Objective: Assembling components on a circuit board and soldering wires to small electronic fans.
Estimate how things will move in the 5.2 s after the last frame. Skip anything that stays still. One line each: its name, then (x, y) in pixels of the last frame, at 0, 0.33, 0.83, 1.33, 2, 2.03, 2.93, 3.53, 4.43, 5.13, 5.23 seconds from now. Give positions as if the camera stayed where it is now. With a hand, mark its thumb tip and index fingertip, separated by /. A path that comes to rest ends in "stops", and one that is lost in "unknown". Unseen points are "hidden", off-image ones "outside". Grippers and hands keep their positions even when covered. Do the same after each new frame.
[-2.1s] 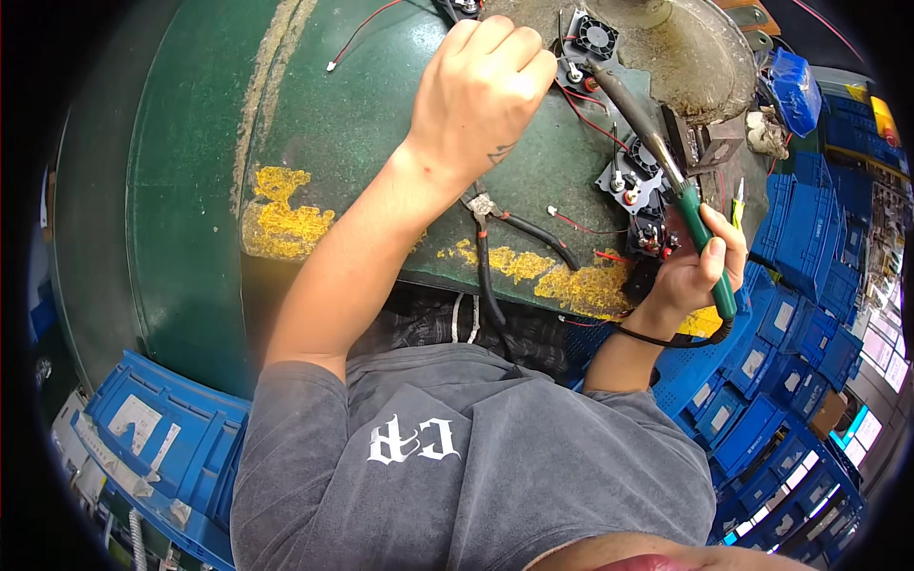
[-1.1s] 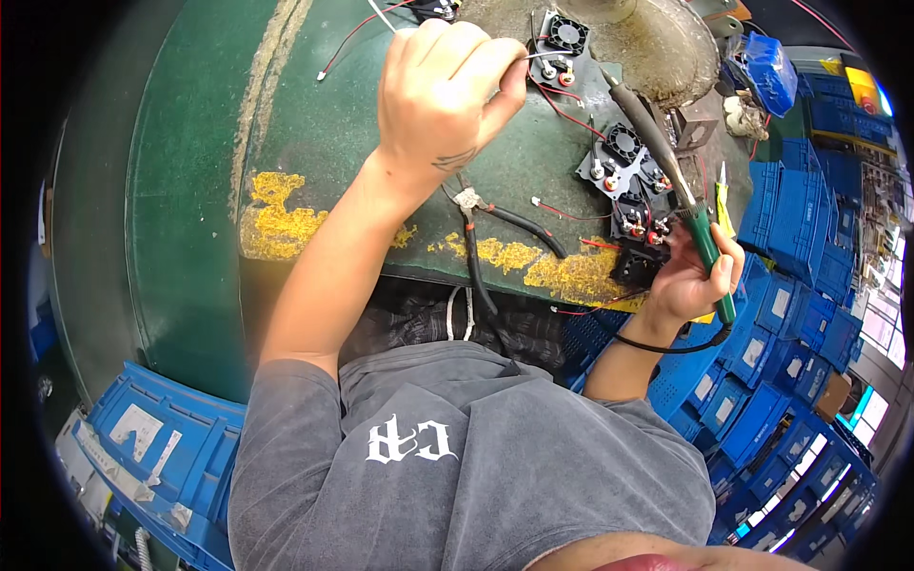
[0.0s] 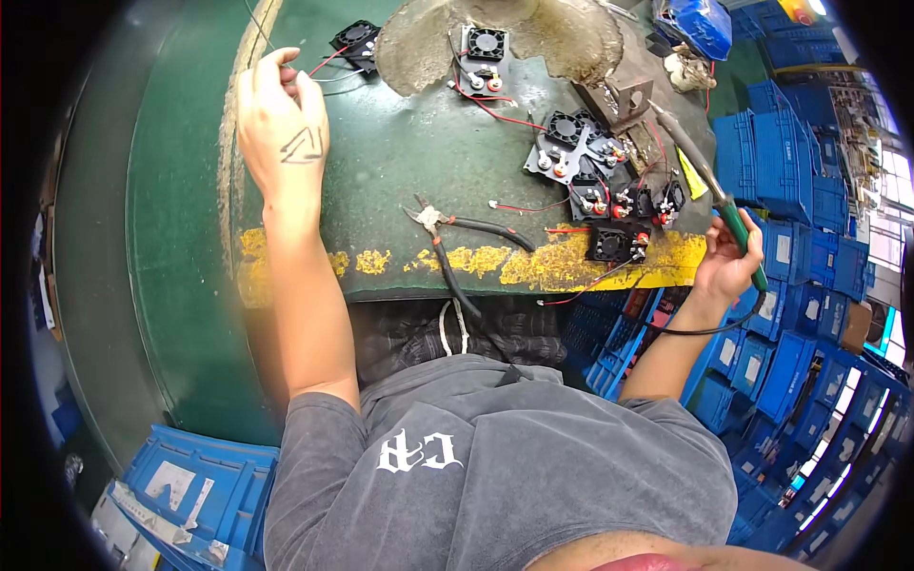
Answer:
green-handled soldering iron: (718, 197) (702, 182) (678, 153) (668, 142) (663, 141) (663, 142) (671, 151) (678, 162) (716, 216) (721, 210) (716, 203)
solder wire: (317, 80) (323, 83) (317, 59) stops
black fan panel with terminals: (484, 61) (484, 61) (484, 61) (484, 61) (463, 129) (470, 139) (655, 91) (670, 99) stops
black fan panel with terminals: (358, 46) (358, 46) (358, 46) (358, 46) hidden hidden hidden hidden (365, 76) (324, 146) (375, 153)
left hand: (304, 70)/(296, 52) (331, 88)/(326, 61) (432, 130)/(416, 111) (463, 93)/(448, 99) (422, 166)/(419, 185) (426, 170)/(422, 190) (632, 74)/(620, 70) (616, 146)/(636, 141) (374, 63)/(365, 43) (308, 163)/(300, 137) (360, 166)/(349, 139)
right hand: (757, 235)/(737, 208) (745, 214)/(723, 189) (715, 182)/(698, 161) (699, 170)/(688, 149) (683, 174)/(677, 153) (681, 174)/(676, 153) (672, 178)/(677, 156) (695, 195)/(684, 170) (741, 264)/(730, 235) (752, 261)/(740, 224) (755, 254)/(740, 215)

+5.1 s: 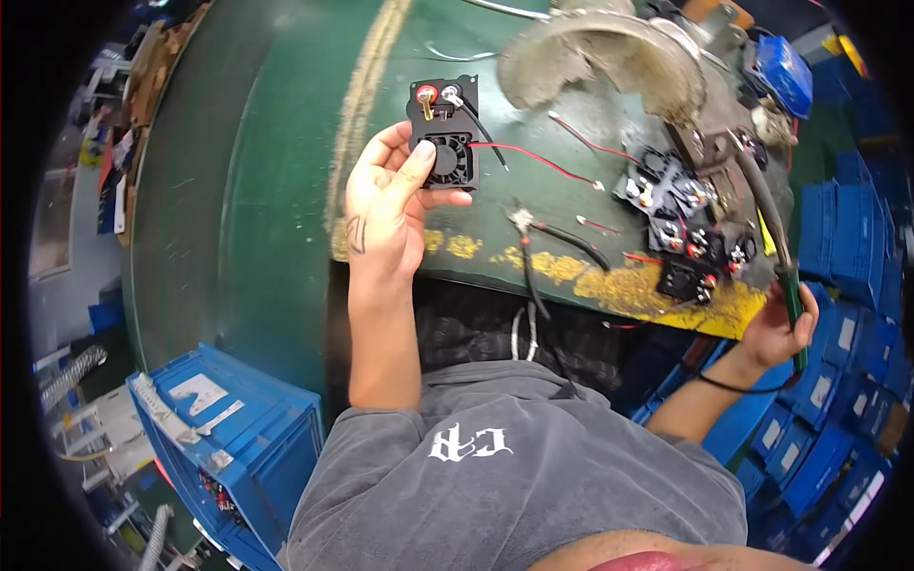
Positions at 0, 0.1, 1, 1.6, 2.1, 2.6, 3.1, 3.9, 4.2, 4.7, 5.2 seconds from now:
green-handled soldering iron: (785, 266) (781, 257) (756, 202) (746, 199) (701, 183) (690, 179) (697, 179) (693, 168) (695, 170) (705, 175) (707, 169)
solder wire: (447, 57) (447, 57) (447, 57) (447, 57) (458, 71) (560, 137) (522, 202) (293, 221) (280, 262) (387, 351) (499, 142)
black fan panel with terminals: (444, 133) (484, 149) (587, 113) stops
left hand: (426, 145)/(421, 123) (470, 157)/(464, 135) (578, 117)/(566, 111) (558, 157)/(550, 117) (439, 78)/(446, 63) (516, 150)/(524, 144) (488, 222)/(488, 213) (260, 327)/(273, 328) (248, 358)/(263, 361) (342, 426)/(355, 429) (534, 197)/(524, 197)
right hand: (807, 321)/(801, 283) (810, 313)/(802, 272) (793, 251)/(775, 210) (785, 245)/(766, 207) (739, 225)/(721, 194) (715, 224)/(702, 194) (726, 223)/(712, 194) (723, 204)/(707, 184) (728, 202)/(709, 182) (736, 211)/(716, 191) (740, 205)/(720, 182)

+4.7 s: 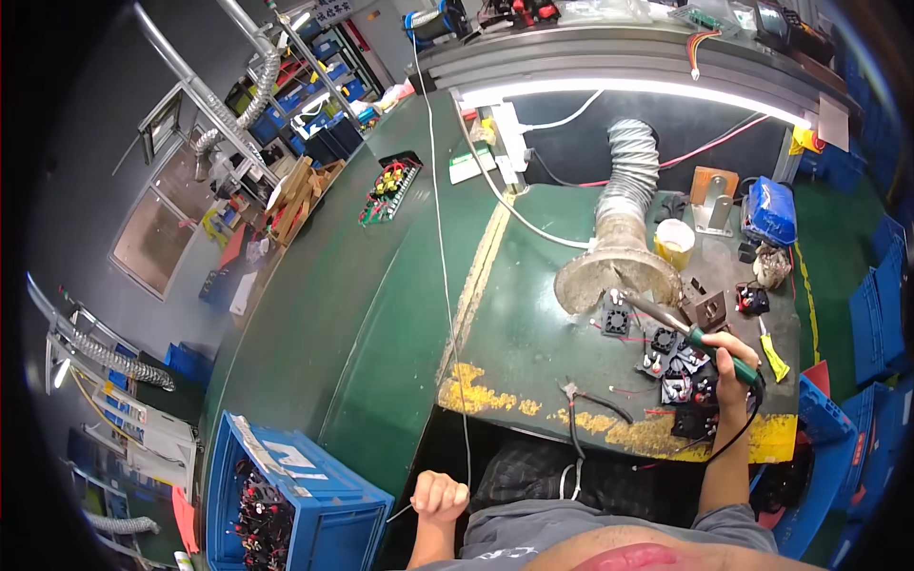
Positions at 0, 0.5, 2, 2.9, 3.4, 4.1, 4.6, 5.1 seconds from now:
green-handled soldering iron: (693, 334) (700, 329) (683, 340) (682, 342) stops
solder wire: (467, 450) (544, 334) (592, 307) stops
left hand: (413, 502)/(420, 510) (573, 368)/(567, 368) (589, 313)/(584, 314) stops
right hand: (717, 351)/(706, 342) (726, 346)/(713, 335) (702, 360)/(696, 344) (697, 370)/(693, 347) (694, 374)/(690, 352) stops

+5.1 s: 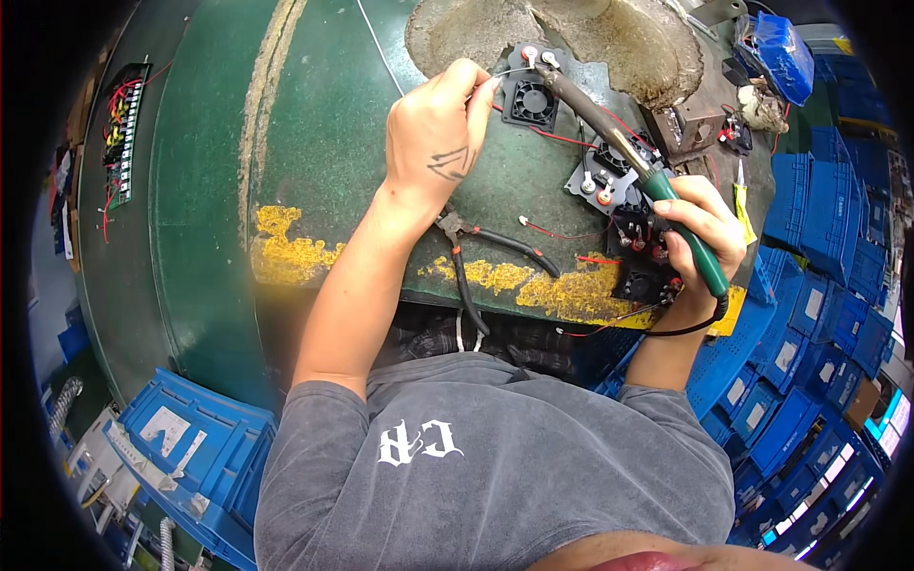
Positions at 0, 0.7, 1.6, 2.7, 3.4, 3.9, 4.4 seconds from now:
green-handled soldering iron: (651, 180) (661, 174) hidden (655, 173) (672, 181) (663, 177) (663, 179)
left hand: (490, 83)/(480, 84) (482, 80)/(472, 84) (488, 86)/(489, 77) (478, 83)/(476, 79) (486, 94)/(497, 77) stops

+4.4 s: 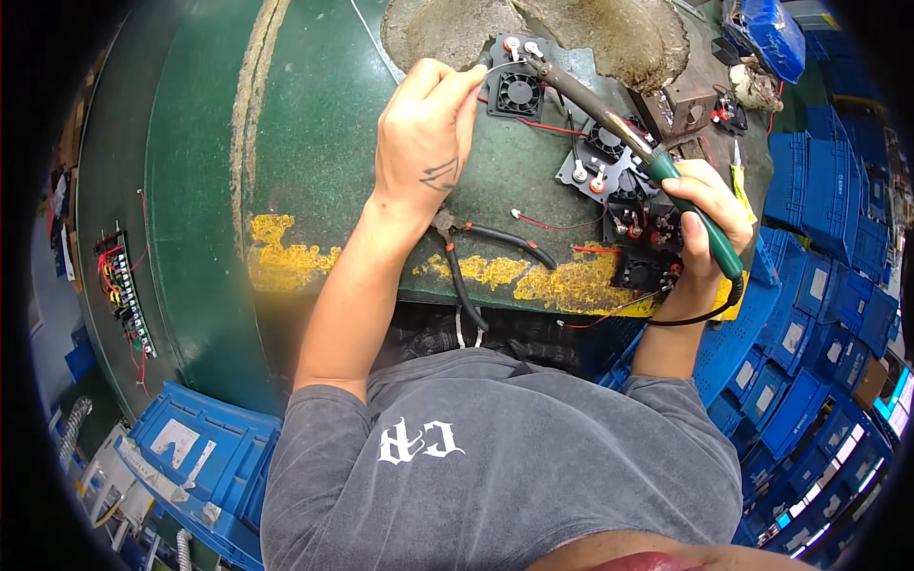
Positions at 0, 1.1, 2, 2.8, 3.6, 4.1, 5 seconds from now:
green-handled soldering iron: (656, 163) (653, 163) (718, 238) (746, 205) (718, 169) (707, 183) (710, 163)
solder wire: (493, 69) (489, 68) (397, 193) (365, 144) stops
black fan panel with terminals: (517, 79) (517, 79) (517, 79) (517, 79) (520, 79) (440, 84) (788, 97)
left hand: (473, 92)/(481, 72) (471, 89)/(479, 69) (453, 133)/(441, 124) (482, 122)/(462, 82) (498, 88)/(480, 98) (413, 96)/(412, 106) (760, 65)/(743, 71)
right hand: (681, 216)/(669, 179) (677, 219)/(666, 181) (740, 302)/(730, 256) (761, 241)/(747, 206) (693, 194)/(704, 168) (671, 205)/(692, 160) (758, 295)/(784, 267)

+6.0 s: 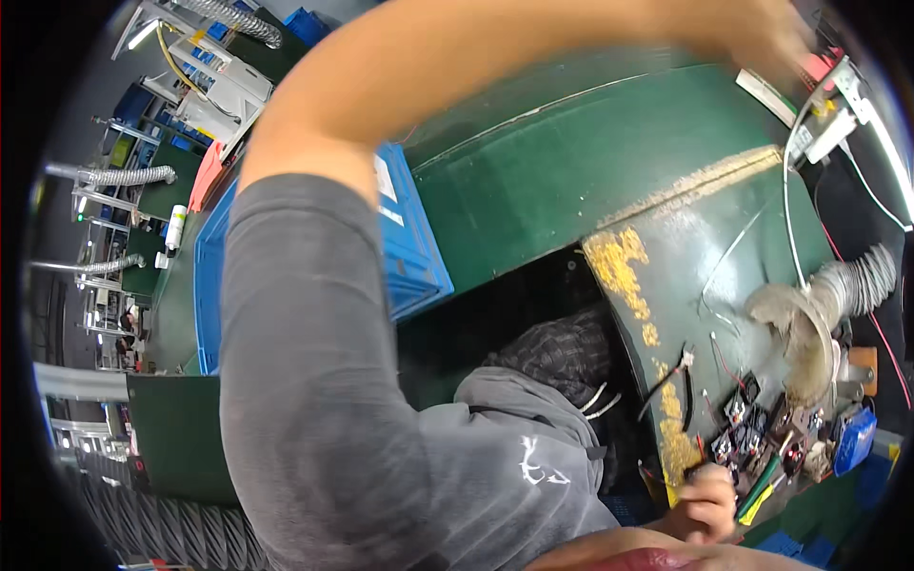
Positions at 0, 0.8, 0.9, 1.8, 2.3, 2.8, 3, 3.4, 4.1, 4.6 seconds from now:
green circuit board with black end panel: (462, 117) (462, 117) (460, 108) (440, 36) outside (635, 170) (616, 229) (620, 221) (635, 237) (632, 215)
left hand: (780, 61)/(792, 57) (349, 117)/(333, 110) (352, 114)/(332, 105) (354, 48)/(346, 51) outside (670, 133)/(665, 80) (629, 248)/(635, 185) (599, 213)/(624, 173) (546, 180)/(554, 179) (535, 141)/(542, 141)
right hand: (683, 543)/(690, 505) (716, 338)/(677, 325) (700, 341)/(665, 323) (659, 358)/(619, 315) (666, 388)/(662, 334) (685, 262)/(792, 212) (643, 288)/(682, 221) (701, 254)/(713, 248) (646, 263)/(650, 268) (590, 257)/(607, 247)

